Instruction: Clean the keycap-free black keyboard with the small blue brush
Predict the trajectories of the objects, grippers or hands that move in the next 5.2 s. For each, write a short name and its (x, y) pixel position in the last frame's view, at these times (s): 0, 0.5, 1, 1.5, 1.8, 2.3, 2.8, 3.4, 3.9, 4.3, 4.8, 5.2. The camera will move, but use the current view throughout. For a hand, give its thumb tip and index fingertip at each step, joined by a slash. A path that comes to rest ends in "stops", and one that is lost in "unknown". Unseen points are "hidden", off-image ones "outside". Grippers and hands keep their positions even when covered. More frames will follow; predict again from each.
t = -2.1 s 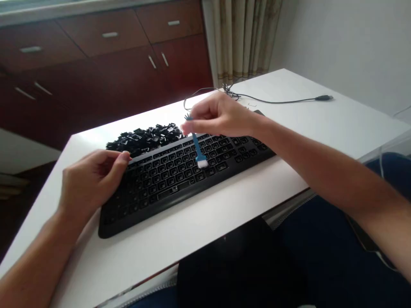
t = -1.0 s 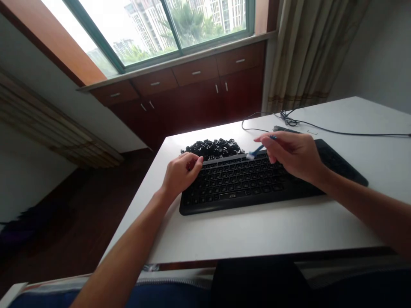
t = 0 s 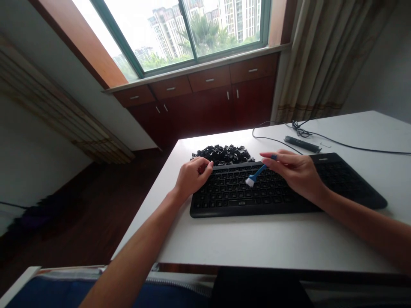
small blue brush with white bristles: (262, 169) (265, 164) (279, 155) (256, 156) (266, 147) (259, 170) (256, 170) (249, 162) (248, 164) (248, 183) (251, 178) (249, 164)
right hand: (269, 164)/(262, 155) (272, 165)/(267, 157) (272, 178)/(263, 164) (270, 174)/(268, 175) (271, 167)/(263, 151) (270, 167)/(260, 162) (270, 167)/(259, 163) (266, 167)/(257, 161) (263, 173)/(255, 163) (262, 172)/(256, 169) (267, 170)/(261, 164) (266, 171)/(259, 163)

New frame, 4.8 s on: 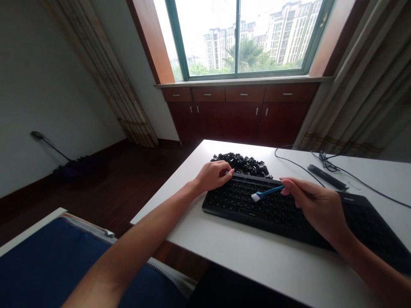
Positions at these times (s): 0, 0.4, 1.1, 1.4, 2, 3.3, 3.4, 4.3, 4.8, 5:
small blue brush with white bristles: (270, 192) (272, 178) (265, 190) (268, 193) (271, 185) (272, 188) (266, 193) (267, 191) (268, 198) (273, 179)
left hand: (234, 171)/(230, 175) (233, 171)/(230, 174) (233, 171)/(230, 174) (233, 171)/(229, 175) (234, 171)/(231, 174) (224, 165)/(216, 175) stops
right hand: (288, 188)/(283, 181) (287, 189)/(281, 180) (282, 194)/(277, 187) (285, 191)/(282, 185) (285, 192)/(279, 181) (293, 188)/(284, 183) (287, 191)/(279, 187) (281, 195)/(277, 190) (284, 193)/(285, 206) (285, 199)/(276, 183)

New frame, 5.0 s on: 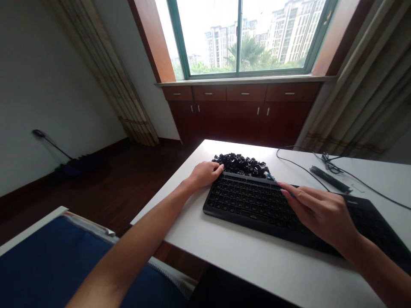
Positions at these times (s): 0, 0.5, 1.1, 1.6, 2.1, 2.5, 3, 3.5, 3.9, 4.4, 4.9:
small blue brush with white bristles: (275, 181) (273, 187) (266, 188) (286, 174) (282, 178) (271, 180) (268, 172) (264, 180) (257, 168) (250, 174) (247, 174)
left hand: (224, 166)/(216, 176) (224, 166)/(216, 176) (225, 166)/(216, 176) (226, 166)/(220, 174) (227, 166)/(218, 175) (227, 166)/(219, 175) (227, 166)/(218, 175) (226, 165)/(217, 176) (228, 161)/(221, 165) (237, 170)/(243, 161) (241, 172)/(243, 165)
right hand: (287, 202)/(278, 186) (286, 202)/(278, 194) (282, 197)/(274, 189) (290, 190)/(280, 179) (292, 190)/(281, 179) (270, 172)/(263, 176) (267, 167)/(278, 172) (262, 173)/(276, 174) (256, 165)/(264, 168) (250, 168)/(255, 169) (247, 177)/(248, 173)

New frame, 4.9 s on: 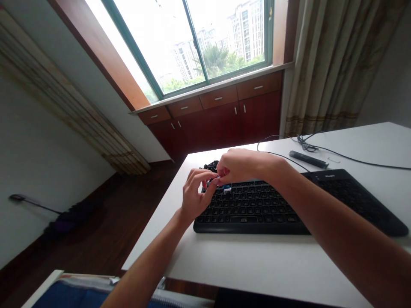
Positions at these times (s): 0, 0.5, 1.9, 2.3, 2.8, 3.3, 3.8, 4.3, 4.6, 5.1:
small blue brush with white bristles: (222, 183) (218, 184) (222, 191) (217, 187) (213, 184) (210, 186) (210, 183) (213, 182) (210, 185) (207, 186)
left hand: (216, 182)/(214, 176) (216, 180)/(219, 179) (220, 183)/(222, 184) (214, 179)/(218, 179) (209, 176)/(214, 175) (209, 177)/(214, 175) (207, 176)/(211, 172) (213, 179)/(218, 172) (208, 175)/(212, 173) (206, 175)/(211, 174)
right hand: (220, 186)/(224, 181) (245, 184)/(261, 184) (239, 183)/(265, 189) stops

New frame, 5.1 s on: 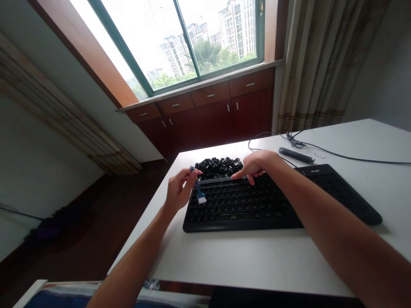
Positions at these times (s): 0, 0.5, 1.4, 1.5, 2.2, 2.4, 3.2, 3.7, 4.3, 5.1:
small blue brush with white bristles: (197, 185) (197, 183) (196, 173) (196, 180) (190, 187) (193, 172) (188, 178) (185, 172) (192, 187) (189, 182)
left hand: (196, 174)/(201, 173) (196, 176)/(199, 173) (197, 175)/(201, 168) (196, 176)/(199, 170) (189, 173)/(193, 177) (195, 174)/(197, 170) (186, 171)/(188, 169) (186, 171)/(186, 165) (195, 175)/(200, 176) (187, 172)/(191, 169)

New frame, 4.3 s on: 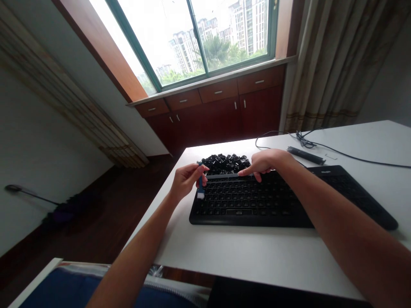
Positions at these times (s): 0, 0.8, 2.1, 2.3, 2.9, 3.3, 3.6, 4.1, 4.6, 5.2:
small blue brush with white bristles: (200, 181) (197, 176) (205, 173) (204, 176) (208, 182) (202, 170) (214, 182) (213, 183) (217, 186) (213, 197)
left hand: (204, 169)/(208, 171) (196, 165)/(200, 164) (206, 169)/(206, 165) (202, 169)/(205, 166) (207, 172)/(212, 172) (204, 168)/(207, 164) (216, 181)/(219, 180) (213, 176)/(216, 174) (218, 186)/(222, 183) (215, 188)/(219, 190)

